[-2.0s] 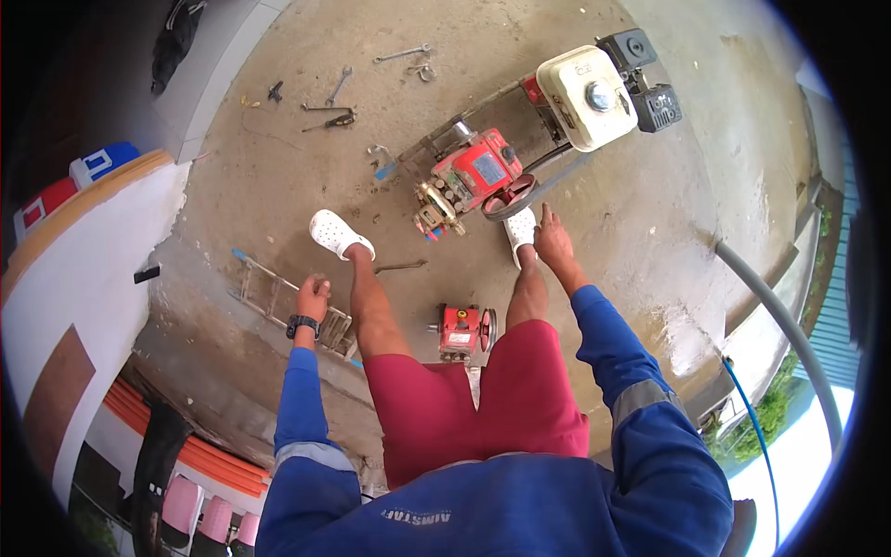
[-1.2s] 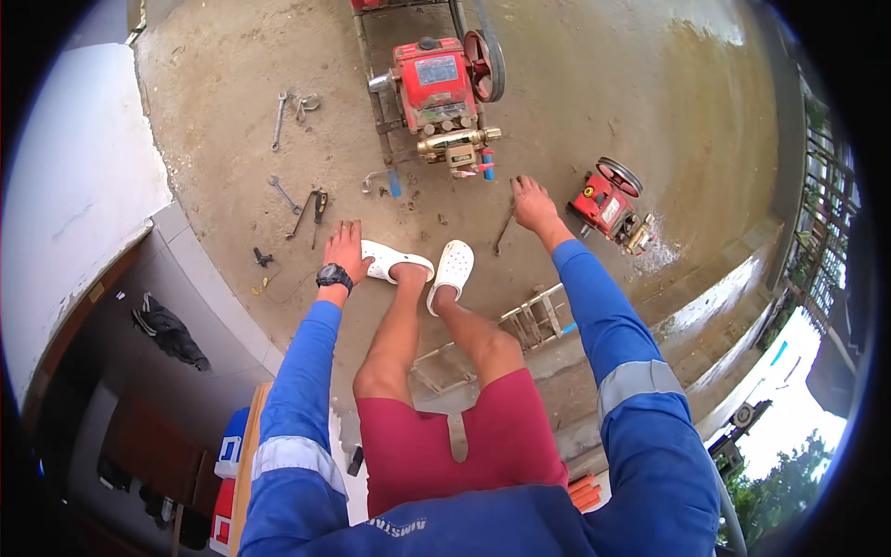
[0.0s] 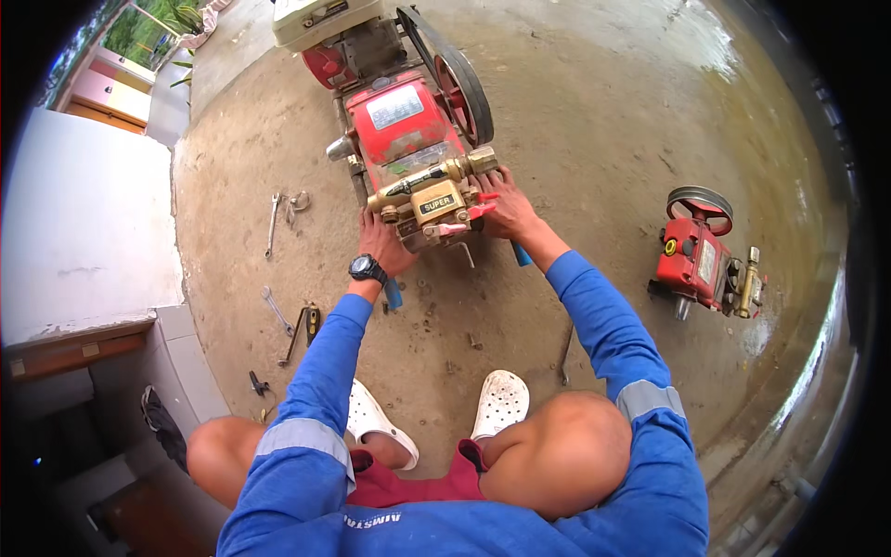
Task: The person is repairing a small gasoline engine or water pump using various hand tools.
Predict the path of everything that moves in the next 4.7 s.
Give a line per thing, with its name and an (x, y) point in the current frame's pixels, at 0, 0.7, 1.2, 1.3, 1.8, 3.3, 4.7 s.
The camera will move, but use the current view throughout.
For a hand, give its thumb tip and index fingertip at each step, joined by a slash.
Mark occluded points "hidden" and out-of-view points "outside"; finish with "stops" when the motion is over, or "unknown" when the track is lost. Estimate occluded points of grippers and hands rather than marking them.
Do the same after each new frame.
right hand: (486, 212)/(468, 181) (484, 221)/(471, 179) (482, 223)/(473, 180) (481, 221)/(472, 178) (476, 225)/(469, 184) (481, 228)/(475, 184) (467, 251)/(469, 262)

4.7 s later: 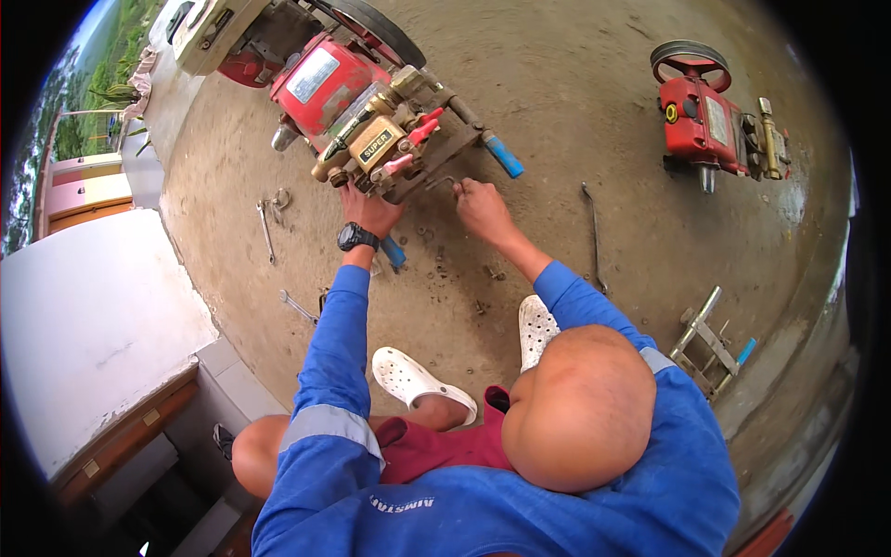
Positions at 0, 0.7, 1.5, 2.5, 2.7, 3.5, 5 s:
L-shaped metal adjusting crank: (450, 180) (453, 178) (452, 178) (426, 187) (454, 176) (419, 193) (446, 185)
left hand: (400, 195)/(386, 157) (406, 194)/(400, 168) (401, 188)/(397, 159) (403, 193)/(397, 161) (411, 187)/(399, 155) (404, 195)/(388, 166) (355, 170)/(366, 172)
right hand: (455, 182)/(463, 192) (457, 181)/(462, 186) (457, 178)/(462, 184) (425, 201)/(435, 210) (456, 178)/(461, 182) (417, 204)/(432, 212) (479, 165)/(490, 176)

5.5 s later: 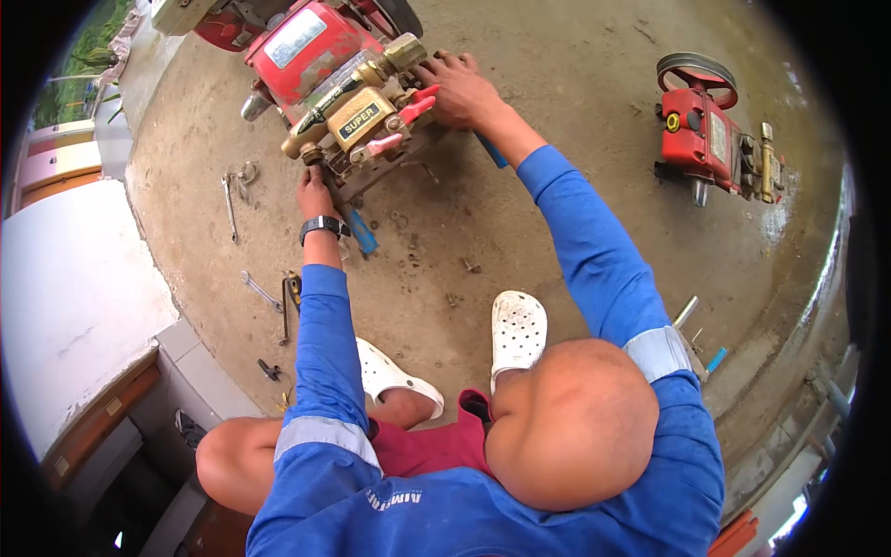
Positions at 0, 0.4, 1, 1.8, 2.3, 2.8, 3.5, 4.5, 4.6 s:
L-shaped metal adjusting crank: (425, 168) (425, 168) (434, 163) (399, 173) (410, 173) (394, 188) stops
left hand: (313, 159)/(323, 156) (318, 169)/(322, 162) (322, 144)/(339, 142) (315, 153)/(332, 158) (312, 157)/(327, 159) (302, 160)/(317, 159) (322, 152)/(330, 147) (370, 182)/(328, 145) (362, 171)/(324, 141)
right hand: (432, 91)/(413, 71) (422, 92)/(417, 84) (447, 173)/(454, 164) (400, 175)/(412, 195) (414, 176)/(428, 184) (443, 124)/(451, 97) (443, 117)/(419, 77) (444, 119)/(411, 79) (442, 116)/(410, 75)

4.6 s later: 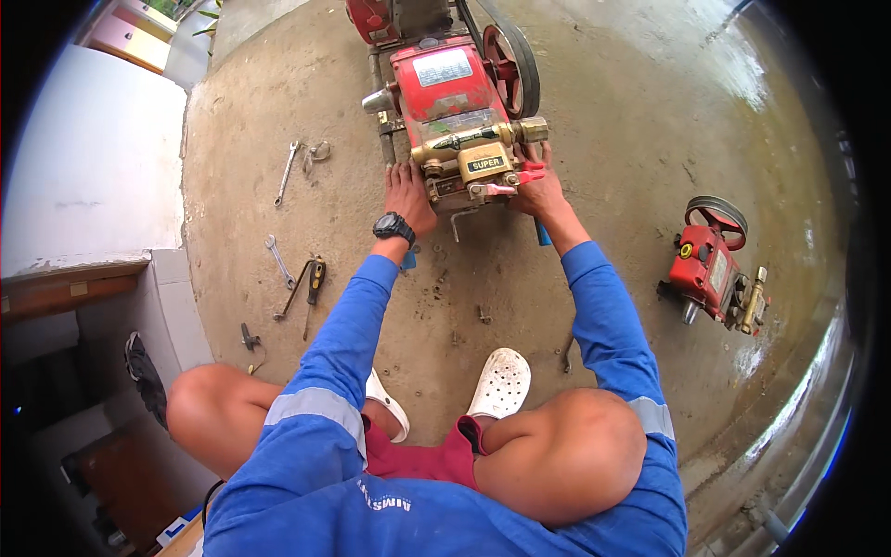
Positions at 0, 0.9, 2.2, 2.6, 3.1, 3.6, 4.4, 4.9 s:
L-shaped metal adjusting crank: (454, 227) (454, 227) (454, 227) (456, 225) (491, 213) (459, 223) (495, 231) (492, 232)
left hand: (427, 200)/(409, 159) (426, 200)/(415, 168) (439, 201)/(424, 172) (440, 202)/(439, 172) (436, 202)/(442, 184) (432, 204)/(430, 176) stops
right hand: (512, 185)/(504, 141) (512, 191)/(503, 148) (512, 187)/(515, 157) (449, 230)/(456, 246) (492, 217)/(490, 224) (456, 227)/(455, 242) (493, 220)/(492, 229) (485, 223)/(482, 234)

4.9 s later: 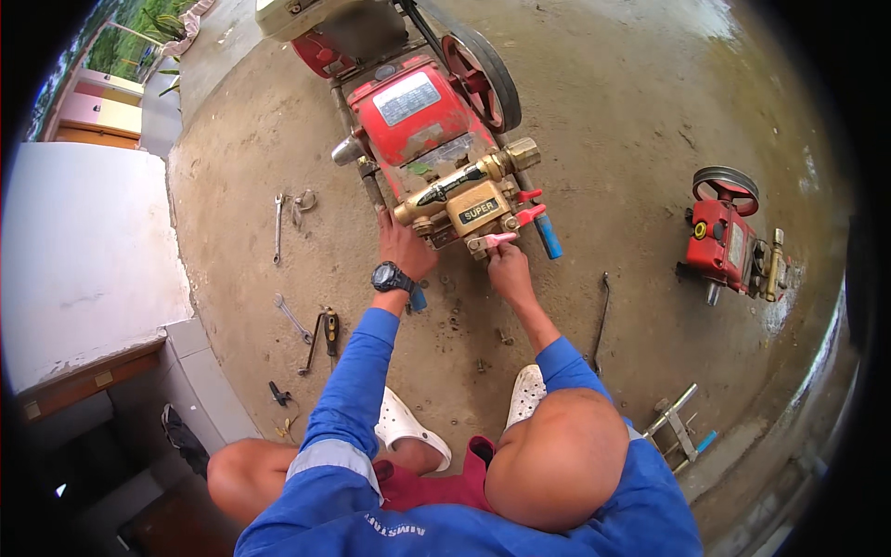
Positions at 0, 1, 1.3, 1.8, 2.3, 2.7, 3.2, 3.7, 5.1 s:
L-shaped metal adjusting crank: (494, 251) (463, 246) (464, 258) stops
left hand: (427, 237)/(418, 209) (452, 229)/(452, 193) (438, 231)/(433, 198) (440, 234)/(406, 195) (409, 216)/(402, 199) (407, 215)/(398, 196) (392, 215)/(394, 216) (395, 212)/(395, 212) (382, 149)/(390, 167)
right hand: (485, 241)/(485, 251) (451, 251)/(455, 261) (491, 220)/(501, 192) (504, 203)/(491, 158) (505, 208)/(491, 165) (497, 211)/(489, 172) (504, 200)/(493, 180) (515, 201)/(501, 180) (510, 197)/(506, 165)

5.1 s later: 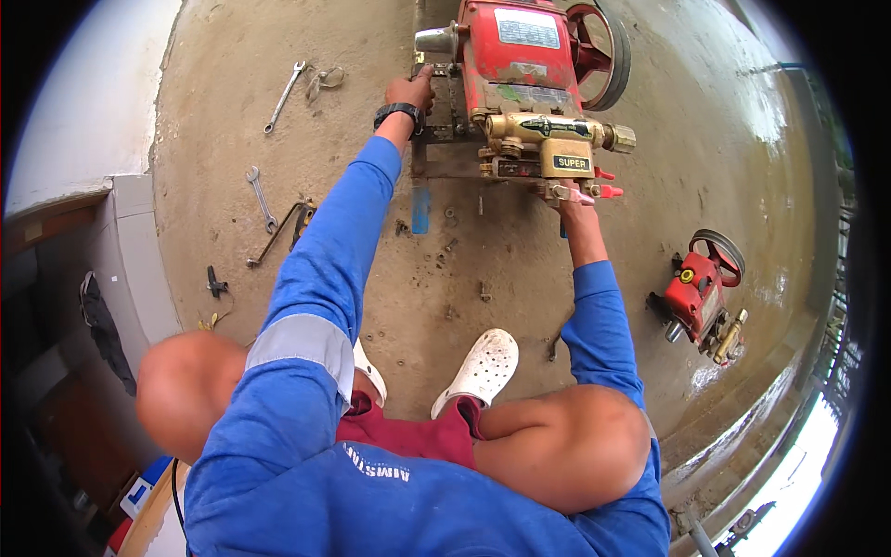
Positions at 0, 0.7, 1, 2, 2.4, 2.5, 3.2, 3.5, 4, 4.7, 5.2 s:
left hand: (417, 63)/(414, 85) (365, 137)/(357, 146) (377, 119)/(368, 127) (365, 125)/(356, 130) (377, 117)/(369, 122) (378, 106)/(371, 110) (440, 112)/(429, 93) (439, 63)/(440, 52) (436, 76)/(429, 60) (476, 121)/(465, 108) (416, 130)/(421, 120)
right hand: (523, 162)/(535, 132) (541, 104)/(556, 80) (525, 94)/(537, 71) (506, 140)/(522, 114) (519, 147)/(530, 130) (521, 142)/(531, 124) (550, 154)/(551, 146) (543, 152)/(544, 136) (538, 150)/(542, 133) (557, 141)/(566, 124) (516, 143)/(538, 121)

